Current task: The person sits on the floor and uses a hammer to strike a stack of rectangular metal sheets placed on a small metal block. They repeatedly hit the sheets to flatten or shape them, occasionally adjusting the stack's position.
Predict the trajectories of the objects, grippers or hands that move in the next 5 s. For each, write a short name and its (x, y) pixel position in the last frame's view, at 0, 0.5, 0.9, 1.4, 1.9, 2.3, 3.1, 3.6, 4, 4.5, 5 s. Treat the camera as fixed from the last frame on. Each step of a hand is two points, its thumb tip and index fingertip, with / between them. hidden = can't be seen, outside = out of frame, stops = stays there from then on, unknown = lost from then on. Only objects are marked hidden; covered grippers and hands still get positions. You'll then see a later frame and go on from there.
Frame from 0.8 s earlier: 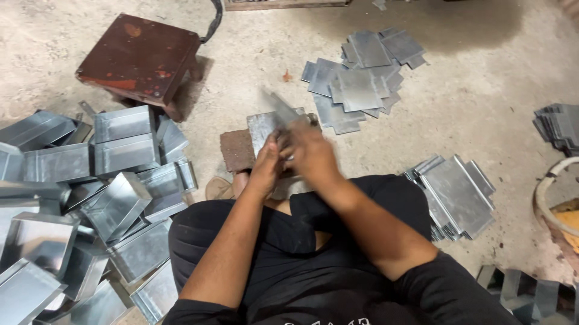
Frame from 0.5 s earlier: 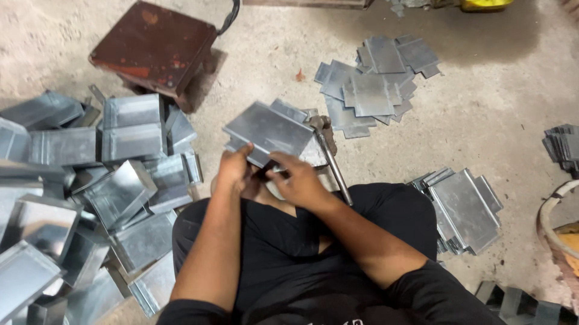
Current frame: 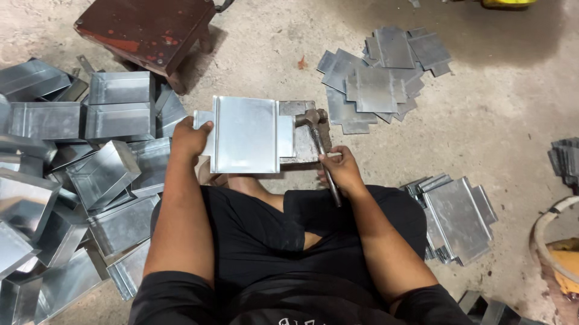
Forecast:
notched metal sheet with folded edges: (245, 135) (255, 145) (255, 143) (255, 141) (254, 142) (255, 140) (252, 142) stops
metal-handled hammer: (320, 146) (407, 112) (315, 136) (314, 131) (355, 122) (366, 105) (310, 143) (356, 135) (429, 105) (412, 106) (382, 105)
left hand: (211, 124)/(192, 119) (230, 132)/(207, 127) (234, 131)/(208, 123) (234, 130)/(207, 123) (233, 129)/(205, 122) (232, 129)/(204, 123) (229, 128)/(201, 121) (228, 126)/(200, 120) (229, 124)/(199, 118) (227, 124)/(198, 119) (224, 125)/(197, 121)
right hand: (322, 157)/(330, 152) (378, 151)/(411, 123) (327, 153)/(334, 131) (328, 154)/(334, 137) (346, 152)/(355, 135) (360, 145)/(374, 124) (326, 156)/(332, 145) (342, 155)/(346, 145) (381, 143)/(390, 131) (372, 146)/(381, 133) (352, 148)/(361, 132)

